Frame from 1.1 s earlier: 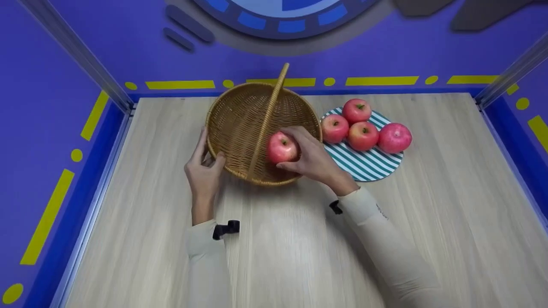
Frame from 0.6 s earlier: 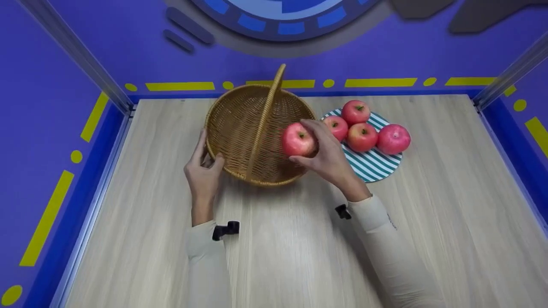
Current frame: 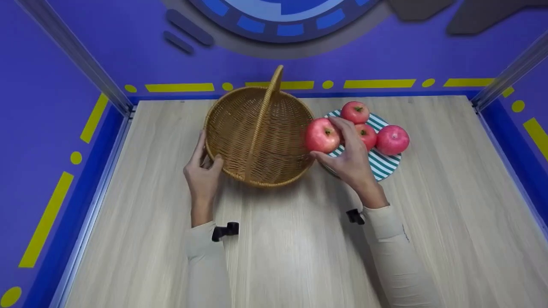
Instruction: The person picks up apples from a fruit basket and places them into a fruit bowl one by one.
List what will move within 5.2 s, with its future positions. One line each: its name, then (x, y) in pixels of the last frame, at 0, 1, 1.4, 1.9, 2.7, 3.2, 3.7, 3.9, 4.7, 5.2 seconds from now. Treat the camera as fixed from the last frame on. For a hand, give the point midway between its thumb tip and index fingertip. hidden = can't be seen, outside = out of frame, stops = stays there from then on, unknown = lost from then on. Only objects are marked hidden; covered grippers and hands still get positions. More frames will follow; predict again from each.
red apple: (322, 136) (342, 144) (347, 149) (353, 157) (360, 164) (362, 164) stops
right hand: (323, 138) (343, 145) (348, 150) (355, 159) (361, 165) (363, 166) (363, 166) (363, 165) (365, 166) (369, 165)

